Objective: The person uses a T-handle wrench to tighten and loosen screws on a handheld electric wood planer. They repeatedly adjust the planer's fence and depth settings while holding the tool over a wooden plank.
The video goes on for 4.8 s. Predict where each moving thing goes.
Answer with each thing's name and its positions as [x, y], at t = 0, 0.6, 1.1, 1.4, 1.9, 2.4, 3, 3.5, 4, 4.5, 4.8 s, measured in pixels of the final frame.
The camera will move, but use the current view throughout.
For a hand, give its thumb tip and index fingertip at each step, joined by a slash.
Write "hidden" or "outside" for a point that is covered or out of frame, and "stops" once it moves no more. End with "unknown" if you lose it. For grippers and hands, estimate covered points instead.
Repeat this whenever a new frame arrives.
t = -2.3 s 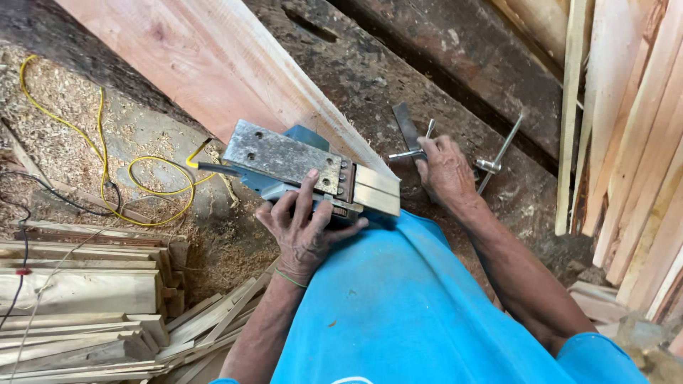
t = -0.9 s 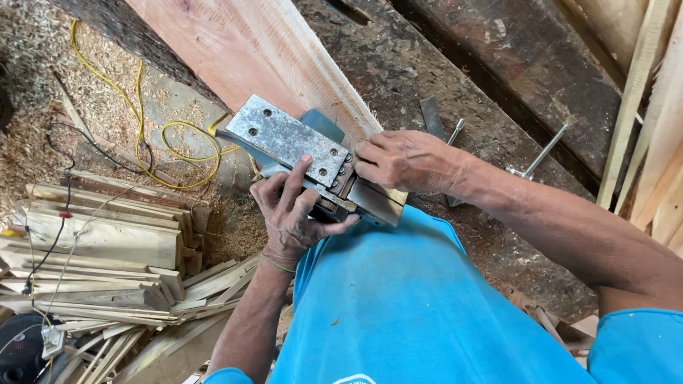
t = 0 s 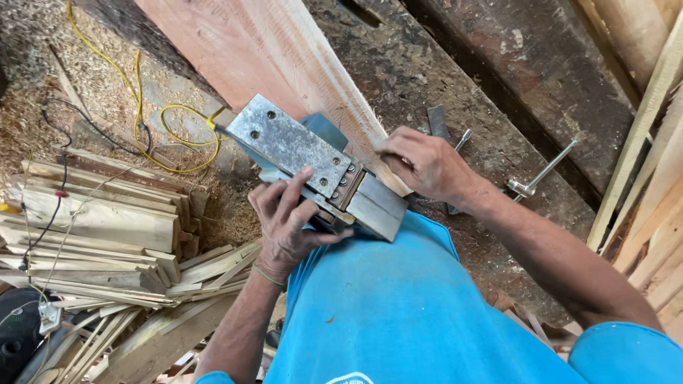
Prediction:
blue electric hand planer: [312, 165] [328, 171] [354, 210] [324, 172] [326, 176] [324, 174] [319, 168] [321, 164] [320, 170] [308, 164] [314, 174]
left hand: [354, 231]/[312, 207] [311, 169]/[295, 168] [377, 258]/[338, 240] [322, 209]/[301, 182] [320, 197]/[283, 166] [320, 194]/[289, 170] [318, 186]/[286, 164] [344, 186]/[271, 170] [358, 185]/[271, 201] [351, 182]/[264, 199] [352, 181]/[268, 202]
right hand: [386, 165]/[379, 153] [365, 250]/[382, 168] [379, 219]/[397, 173] [372, 205]/[379, 155] [376, 207]/[390, 158] [370, 205]/[378, 151] [370, 195]/[378, 148] [372, 194]/[382, 147] [370, 196]/[381, 153] [485, 149]/[487, 138] [457, 176]/[464, 159]

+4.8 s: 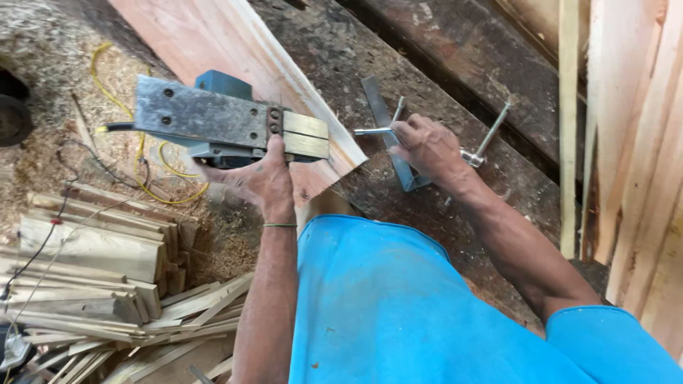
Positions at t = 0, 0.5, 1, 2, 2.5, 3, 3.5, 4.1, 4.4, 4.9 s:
blue electric hand planer: [232, 123] [227, 126] [226, 123] [224, 120] [229, 121] [231, 116] [232, 111] stops
chrome three-way socket wrench: [392, 129] [318, 101] [277, 108] [267, 94] [290, 97] [303, 124] [306, 114] [293, 120] [296, 111] [294, 117]
left hand: [273, 135]/[189, 149] [271, 137]/[191, 162] [269, 132]/[193, 161] [269, 130]/[195, 161] [271, 135]/[197, 160] [275, 145]/[200, 150] [279, 147]/[199, 149] stops
right hand: [397, 149]/[398, 129] [335, 105]/[327, 103] [294, 104]/[283, 111] [284, 85]/[267, 80] [292, 88]/[311, 116] [333, 129]/[306, 112] [321, 114]/[315, 113] [306, 119]/[302, 109] [301, 117]/[317, 111] [322, 119]/[293, 107]

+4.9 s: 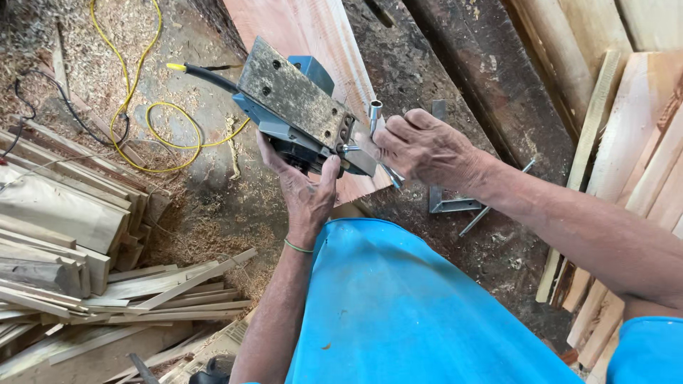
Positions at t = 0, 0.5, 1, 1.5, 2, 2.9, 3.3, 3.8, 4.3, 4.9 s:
blue electric hand planer: [305, 111] [304, 113] [314, 108] [326, 131] [332, 132] [334, 137] [329, 137] [334, 129] stops
chrome three-way socket wrench: [374, 146] [360, 140] [372, 159] [427, 152] [410, 166] [381, 171] [372, 179] [378, 155] [381, 160] [383, 176]
left hand: [335, 162]/[257, 134] [336, 162]/[256, 131] [334, 165]/[270, 126] [319, 156]/[267, 128] [319, 162]/[283, 129] [326, 179]/[289, 128] [328, 180]/[329, 130] [369, 173]/[366, 169] [364, 173]/[366, 165] [363, 168]/[363, 164]
right hand: [388, 155]/[366, 133] [382, 146]/[362, 127] [379, 168]/[379, 152] [422, 157]/[417, 152] [411, 162]/[404, 164] [390, 176]/[382, 171] [379, 185]/[369, 164] [378, 159]/[388, 162] [387, 174]/[400, 183] [374, 168]/[375, 208]

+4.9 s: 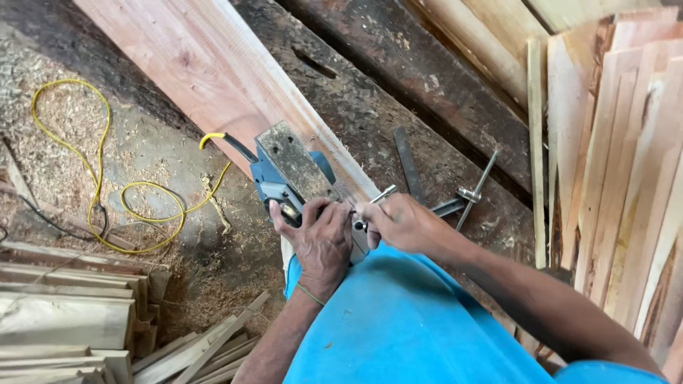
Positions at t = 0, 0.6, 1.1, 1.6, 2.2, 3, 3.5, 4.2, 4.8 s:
blue electric hand planer: [305, 185] [307, 183] [301, 188] [307, 185] [311, 188] [309, 190] [297, 189] [305, 185] [285, 183]
chrome three-way socket wrench: [369, 209] [371, 209] [374, 165] [418, 218] [432, 217] [455, 193] [490, 199] [485, 194] [340, 177]
left hand: [349, 208]/[347, 204] [350, 211]/[348, 207] [333, 235]/[308, 204] [303, 213]/[273, 196] [310, 213]/[261, 206] [313, 220]/[265, 207] [310, 220]/[259, 214] [311, 220]/[260, 211] [302, 223]/[246, 211]
right hand: [359, 207]/[373, 240] [376, 211]/[391, 205] [376, 176]/[383, 177] [413, 227]/[406, 222] [428, 226]/[420, 219] [451, 196]/[450, 190] [486, 204]/[485, 203] [481, 193]/[475, 190] [336, 178]/[339, 186]

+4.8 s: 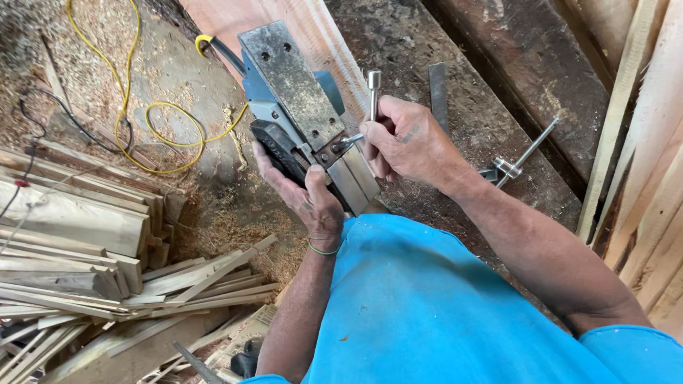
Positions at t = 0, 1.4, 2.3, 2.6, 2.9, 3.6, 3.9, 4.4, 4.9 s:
chrome three-way socket wrench: [371, 126] [353, 121] [336, 134] [360, 162] [361, 161] [385, 121] [387, 121] [365, 127] [376, 129]
right hand: [366, 126]/[369, 137] [366, 140]/[354, 139] [346, 152]/[346, 149] [374, 148]/[357, 160] [365, 153]/[348, 159] [376, 122]/[377, 134] [378, 120]/[378, 131] [377, 132]/[365, 135] [358, 144]/[355, 130]

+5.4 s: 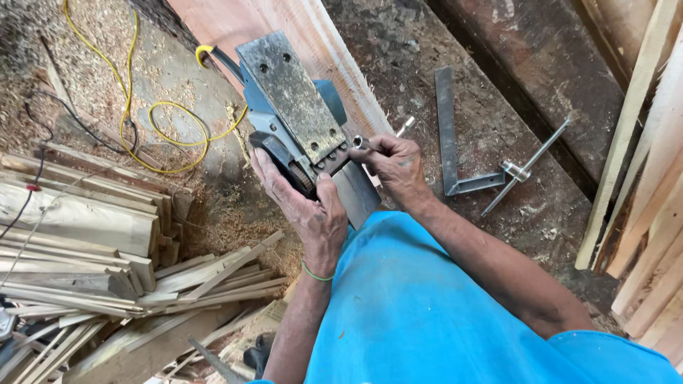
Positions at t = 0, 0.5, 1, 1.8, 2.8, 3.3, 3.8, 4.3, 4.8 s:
blue electric hand planer: [303, 124] [302, 125] [304, 126] [295, 129] [297, 130] [293, 132] [296, 129] [297, 133] [305, 139]
chrome three-way socket wrench: [376, 142] [374, 145] [372, 142] [410, 173] [381, 151] [355, 147] [363, 181] [365, 177] [377, 163]
left hand: [321, 180]/[260, 155] [320, 178]/[261, 153] [319, 179]/[261, 152] [303, 176]/[253, 152] [310, 179]/[258, 153] [304, 179]/[255, 155] [307, 176]/[259, 153] [305, 176]/[259, 153] [311, 178]/[259, 150]
right hand: [354, 154]/[367, 163] [352, 154]/[362, 162] [353, 153]/[360, 156] [410, 180]/[391, 146] [372, 158]/[350, 152] [367, 155]/[366, 150] [369, 179]/[351, 178] [359, 173]/[338, 166] [370, 175]/[367, 175]

